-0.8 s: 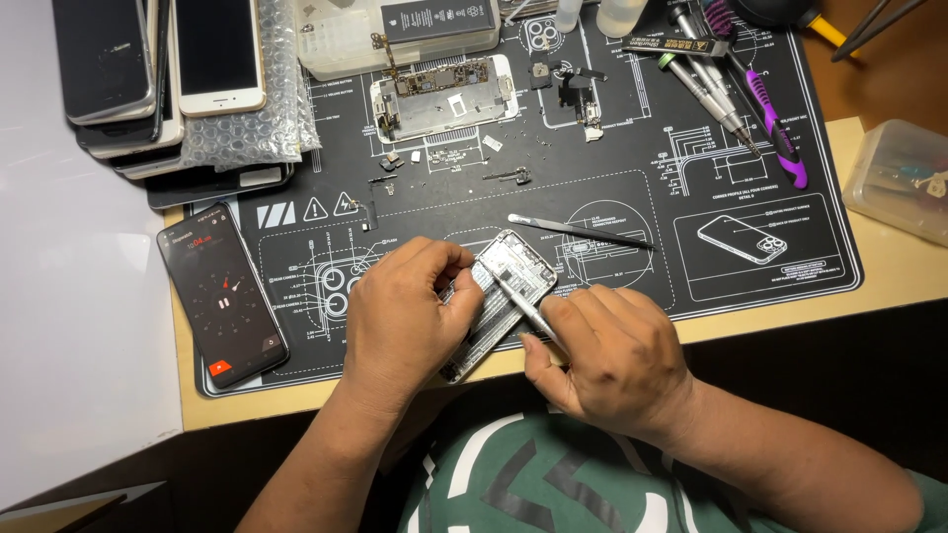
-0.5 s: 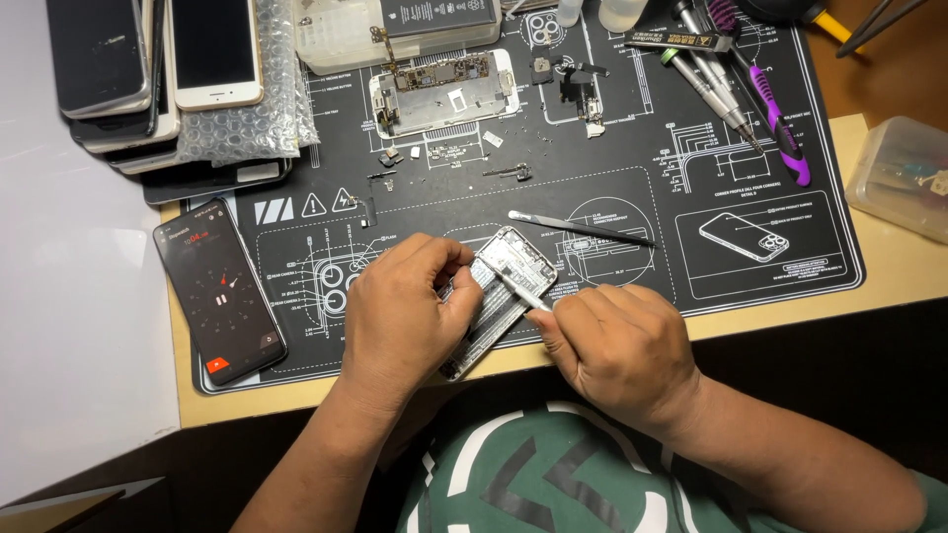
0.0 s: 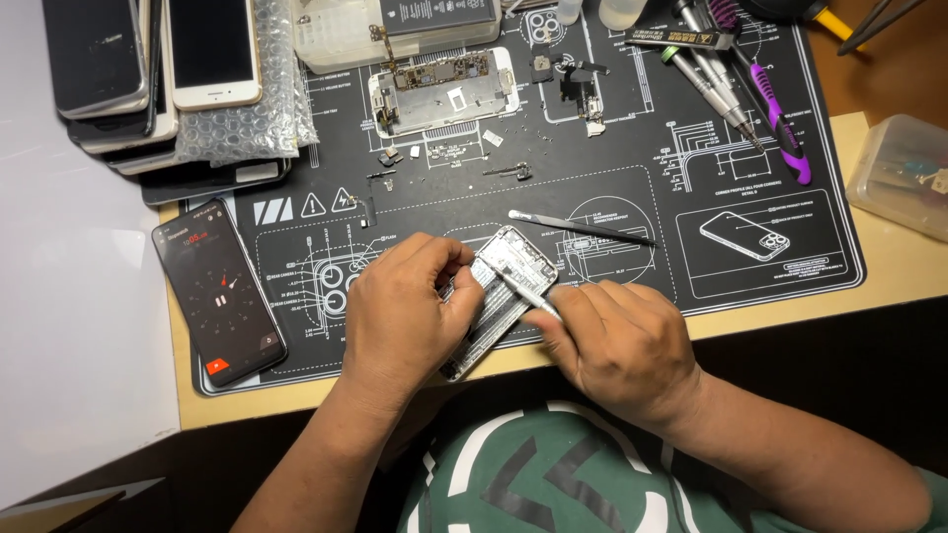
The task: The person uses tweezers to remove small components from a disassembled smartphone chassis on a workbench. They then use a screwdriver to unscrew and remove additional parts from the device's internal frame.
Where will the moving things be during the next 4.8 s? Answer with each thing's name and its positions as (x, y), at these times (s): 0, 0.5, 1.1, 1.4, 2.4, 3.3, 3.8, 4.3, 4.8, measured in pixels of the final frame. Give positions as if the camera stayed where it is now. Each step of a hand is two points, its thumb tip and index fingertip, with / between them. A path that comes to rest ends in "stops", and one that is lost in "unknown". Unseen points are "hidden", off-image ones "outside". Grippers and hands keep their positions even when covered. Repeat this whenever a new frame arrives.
silver precision screwdriver with red cap: (532, 298) (530, 296) (527, 293) (539, 293) (535, 218) (529, 268) stops
left hand: (458, 272)/(468, 265) (461, 274)/(469, 265) (459, 271)/(469, 264) (459, 271)/(466, 264) (452, 276)/(465, 265) (448, 248)/(440, 230) (441, 248)/(446, 248) stops
right hand: (536, 315)/(558, 309) (534, 311)/(568, 329) (529, 311)/(554, 313) (539, 304)/(559, 307) (529, 218)/(544, 215) (518, 272)/(532, 264) stops

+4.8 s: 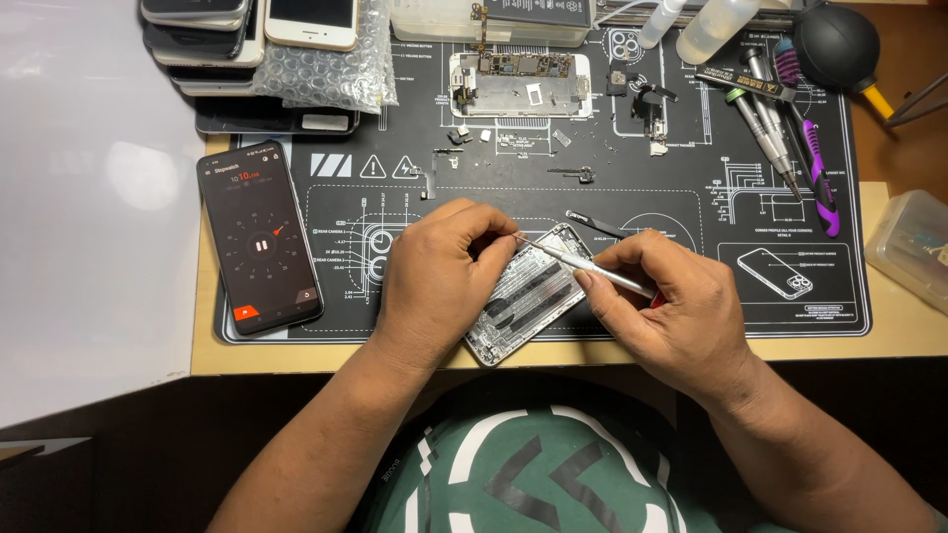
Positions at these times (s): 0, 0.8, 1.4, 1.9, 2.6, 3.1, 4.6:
silver precision screwdriver with red cap: (592, 268) (594, 269) (595, 270) (601, 291) (571, 309) (571, 307) (563, 306)
left hand: (510, 235)/(516, 235) (512, 237)/(515, 236) (512, 235)/(513, 232) (505, 237)/(508, 236) (500, 266)/(502, 265) stops
right hand: (587, 273)/(598, 268) (590, 274)/(598, 269) (587, 274)/(598, 269) (595, 303)/(608, 297) (575, 317)/(585, 319) (572, 316)/(583, 317) (572, 319)/(595, 345)

